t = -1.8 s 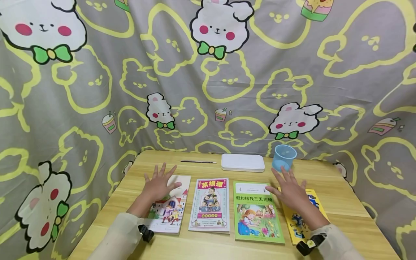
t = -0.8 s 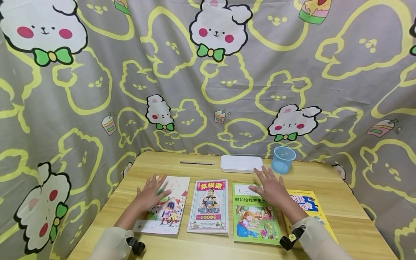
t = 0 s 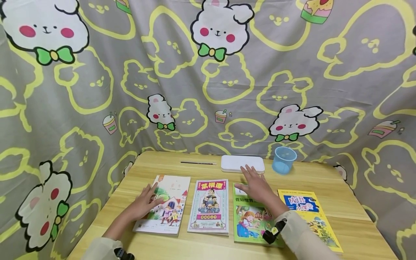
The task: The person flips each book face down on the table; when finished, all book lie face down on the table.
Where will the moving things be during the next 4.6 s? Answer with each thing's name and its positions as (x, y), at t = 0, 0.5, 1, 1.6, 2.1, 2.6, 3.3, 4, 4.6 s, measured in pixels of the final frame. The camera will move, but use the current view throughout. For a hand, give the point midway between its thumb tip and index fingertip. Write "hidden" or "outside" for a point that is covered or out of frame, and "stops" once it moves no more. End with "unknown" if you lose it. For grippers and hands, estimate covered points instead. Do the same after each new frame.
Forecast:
left hand: (158, 192) (151, 198) (145, 208) (144, 219) (143, 220) (144, 219) (145, 220) (144, 219) (143, 216)
right hand: (239, 177) (226, 177) (214, 176) (199, 175) (192, 177) (185, 181) stops

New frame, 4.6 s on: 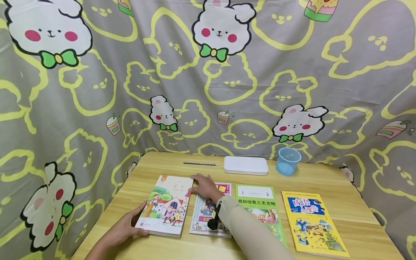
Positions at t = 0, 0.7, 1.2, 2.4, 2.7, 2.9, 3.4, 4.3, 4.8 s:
left hand: (146, 217) (147, 213) (147, 211) (149, 206) (148, 204) (149, 203) (152, 202) (150, 203) (160, 205)
right hand: (188, 184) (189, 184) (188, 184) (175, 178) (173, 176) (171, 171) (167, 164) (163, 164) (167, 163)

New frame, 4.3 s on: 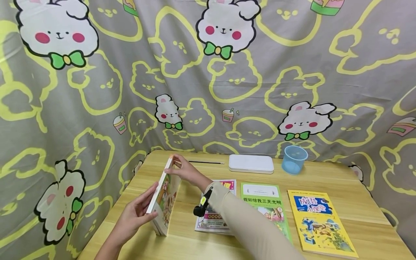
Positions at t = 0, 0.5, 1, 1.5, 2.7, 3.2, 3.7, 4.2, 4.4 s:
cream book with colorful village cover: (167, 196) (169, 195) (176, 196) (176, 197) (171, 199) stops
left hand: (156, 201) (165, 202) (176, 202) (181, 208) (186, 216) (187, 218) stops
right hand: (168, 162) (172, 162) (181, 164) (187, 170) (193, 179) (195, 181) stops

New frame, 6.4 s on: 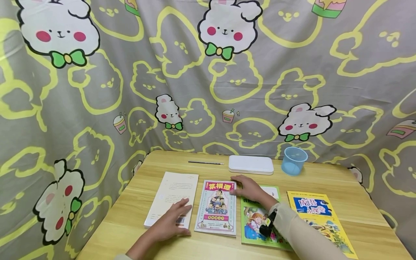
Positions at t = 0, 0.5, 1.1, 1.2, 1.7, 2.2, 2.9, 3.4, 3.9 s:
left hand: (191, 221) (198, 225) (199, 225) (199, 224) (200, 219) (199, 224) (201, 215) (202, 211) (204, 210)

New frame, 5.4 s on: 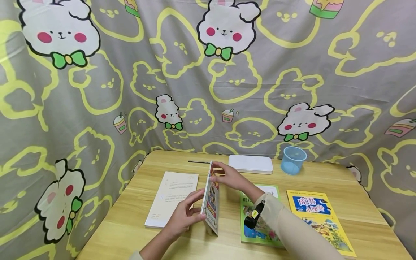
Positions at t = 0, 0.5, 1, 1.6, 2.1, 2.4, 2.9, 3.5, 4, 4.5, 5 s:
pale blue book with magenta title: (212, 197) (203, 197) (207, 198) (216, 197) (216, 200) (215, 203) (214, 206) stops
left hand: (206, 203) (206, 204) (211, 206) (223, 211) (225, 216) (227, 218) (230, 221) (231, 225) (229, 225) unknown
right hand: (210, 170) (207, 167) (212, 169) (221, 172) (226, 178) (228, 180) (230, 185) (232, 189) stops

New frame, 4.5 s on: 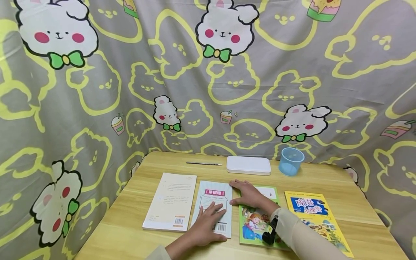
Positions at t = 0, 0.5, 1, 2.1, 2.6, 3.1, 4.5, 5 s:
right hand: (230, 194) (230, 193) (238, 188) (265, 192) (269, 192) stops

